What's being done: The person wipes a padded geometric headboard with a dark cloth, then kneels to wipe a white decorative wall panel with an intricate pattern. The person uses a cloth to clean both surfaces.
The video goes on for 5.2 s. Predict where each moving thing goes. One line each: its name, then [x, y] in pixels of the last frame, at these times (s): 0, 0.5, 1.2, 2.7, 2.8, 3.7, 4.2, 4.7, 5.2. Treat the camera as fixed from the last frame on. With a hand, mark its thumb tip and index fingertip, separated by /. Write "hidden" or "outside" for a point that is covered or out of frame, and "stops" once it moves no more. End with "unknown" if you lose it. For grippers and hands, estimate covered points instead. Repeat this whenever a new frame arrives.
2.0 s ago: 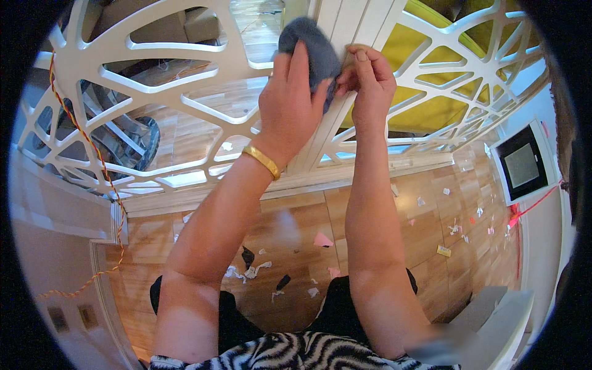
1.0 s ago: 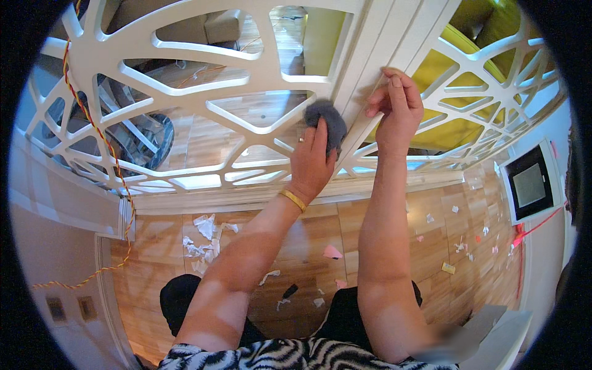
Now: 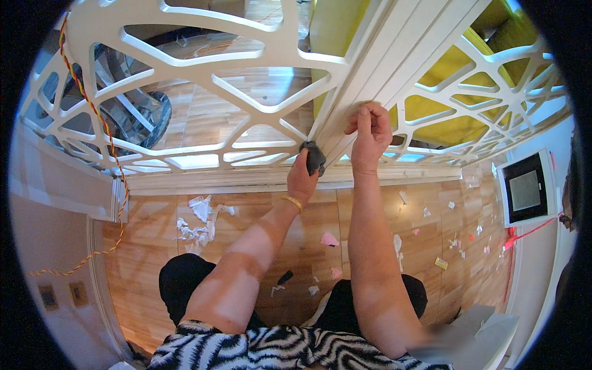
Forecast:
dark gray-blue cloth: [314, 157] [335, 191] [382, 89] [365, 130] [364, 134] [361, 104] [373, 111] [360, 136] [345, 151]
left hand: [319, 169]/[304, 147] [336, 184]/[328, 183] [350, 139]/[350, 109] [334, 140]/[334, 130] [333, 140]/[334, 129] [324, 128]/[326, 115] [352, 131]/[369, 120] [350, 143]/[367, 127] [341, 138]/[365, 126]
right hand: [363, 109]/[364, 109] [347, 141]/[348, 140] [370, 112]/[377, 89] [356, 121]/[388, 120] [356, 121]/[388, 119] [341, 117]/[367, 92] [345, 117]/[368, 108] [332, 137]/[351, 132] [339, 157]/[357, 139]

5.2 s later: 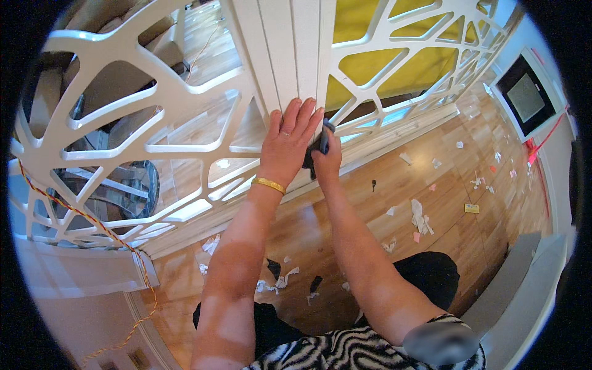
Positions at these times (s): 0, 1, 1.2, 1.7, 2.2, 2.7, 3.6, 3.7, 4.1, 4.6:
dark gray-blue cloth: [319, 143] [315, 163] [320, 169] [325, 160] [325, 167] [335, 161] [335, 165] [320, 170] [314, 172] [323, 133]
left hand: [302, 136]/[319, 112] [302, 141]/[318, 121] [303, 141]/[320, 121] [307, 141]/[322, 121] [309, 139]/[322, 121] [306, 147]/[321, 129] [300, 156]/[311, 135] [302, 156]/[312, 136] stops
right hand: [316, 151]/[325, 126] [314, 163]/[323, 146] [322, 167]/[331, 154] [321, 171]/[324, 153] [326, 167]/[335, 154] [337, 160]/[348, 148] [336, 163]/[345, 162] [324, 164]/[337, 161] [316, 162]/[319, 160] [318, 136]/[328, 124]

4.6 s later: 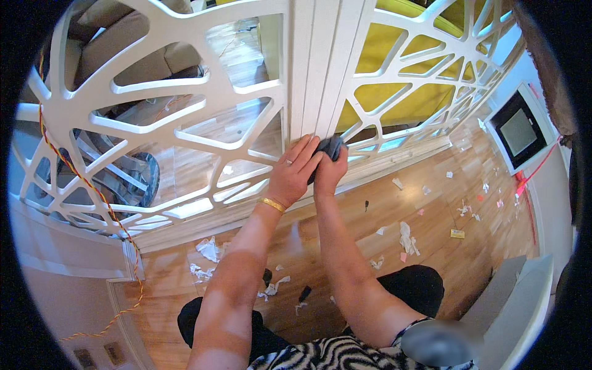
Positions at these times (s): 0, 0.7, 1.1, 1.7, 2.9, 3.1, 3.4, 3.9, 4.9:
dark gray-blue cloth: [328, 150] [349, 103] [344, 109] [349, 106] [330, 163] [327, 171] [379, 124] [356, 68] [395, 86]
left hand: [312, 164]/[322, 152] [329, 144]/[338, 133] [361, 157]/[377, 144] [359, 118]/[365, 103] [349, 135]/[355, 124] [347, 136]/[354, 126] [356, 124]/[366, 104] [362, 127]/[382, 107] [387, 100]/[391, 71]
right hand: [324, 152]/[334, 142] [350, 120]/[359, 96] [346, 118]/[350, 94] [346, 120]/[351, 103] [327, 150]/[329, 137] [324, 146]/[323, 134] [381, 129]/[379, 102] [356, 103]/[353, 75] [402, 99]/[400, 81]

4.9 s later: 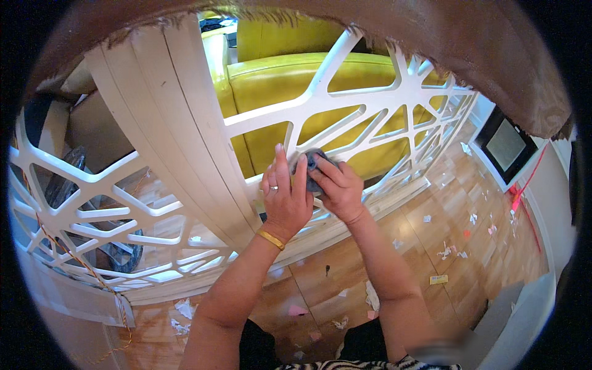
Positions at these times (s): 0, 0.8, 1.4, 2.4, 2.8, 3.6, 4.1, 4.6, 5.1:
dark gray-blue cloth: [313, 168] [376, 128] [360, 144] [331, 133] [244, 124] [352, 126] [312, 149] [359, 138] [382, 149]
left hand: [305, 185]/[301, 156] [304, 186]/[306, 159] [304, 182]/[293, 153] [311, 187]/[307, 163] [320, 185]/[311, 159] [306, 185]/[304, 163] [305, 185]/[306, 167] [307, 192]/[312, 174] [325, 191]/[331, 175]
right hand: [326, 179]/[315, 163] [383, 145]/[379, 119] [360, 148]/[369, 118] [335, 136]/[336, 93] [261, 154]/[245, 111] [357, 141]/[349, 118] [315, 170]/[310, 148] [364, 158]/[359, 132] [376, 160]/[376, 140]

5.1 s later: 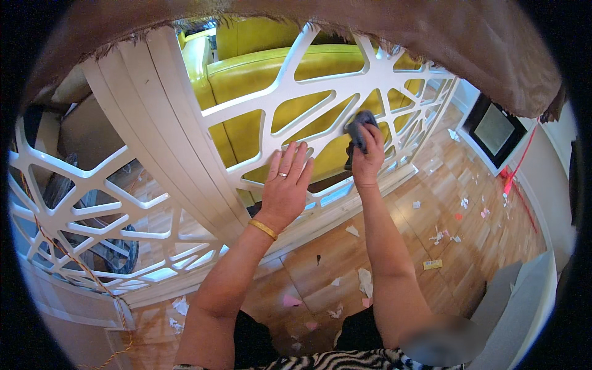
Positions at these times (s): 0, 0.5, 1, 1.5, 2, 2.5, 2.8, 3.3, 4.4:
dark gray-blue cloth: [359, 134] [365, 133] [303, 181] [311, 206] [290, 229] [310, 212] [291, 233] [293, 208] [306, 230]
left hand: [304, 178]/[309, 162] [304, 183]/[310, 170] [304, 183]/[302, 181] [291, 208]/[292, 204] [290, 215]/[291, 211] [277, 233]/[280, 229] [277, 230]/[282, 225] [281, 235]/[279, 233] [274, 234]/[279, 227]
right hand: [355, 145]/[353, 125] [359, 140]/[378, 116] [297, 193]/[301, 178] [304, 216]/[314, 195] [288, 221]/[290, 214] [309, 219]/[310, 207] [290, 224]/[289, 216] [284, 222]/[287, 206] [302, 228]/[305, 218]

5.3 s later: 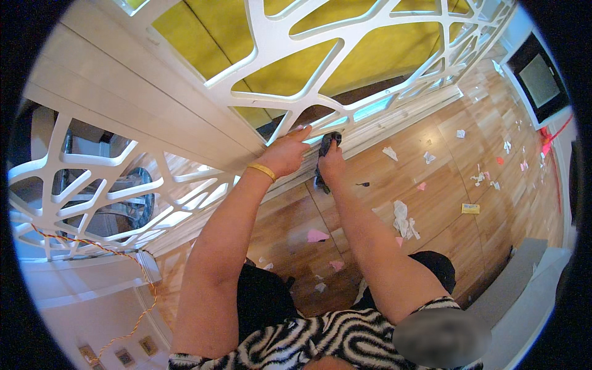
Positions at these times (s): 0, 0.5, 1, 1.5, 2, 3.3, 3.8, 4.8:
dark gray-blue cloth: [327, 151] [313, 159] [313, 162] [337, 146] [350, 135] [381, 116] [355, 131] [356, 138]
left hand: [302, 156]/[309, 147] [302, 159]/[310, 149] [301, 159]/[308, 151] [301, 158]/[306, 152] [333, 147]/[343, 135] [346, 144]/[344, 135] [346, 145]/[344, 132] [348, 150]/[342, 139]
right hand: [323, 155]/[332, 141] [321, 167]/[315, 152] [316, 159]/[332, 148] [334, 151]/[347, 135] [341, 139]/[356, 130] [375, 131]/[379, 116] [353, 134]/[364, 126] [343, 137]/[360, 132]

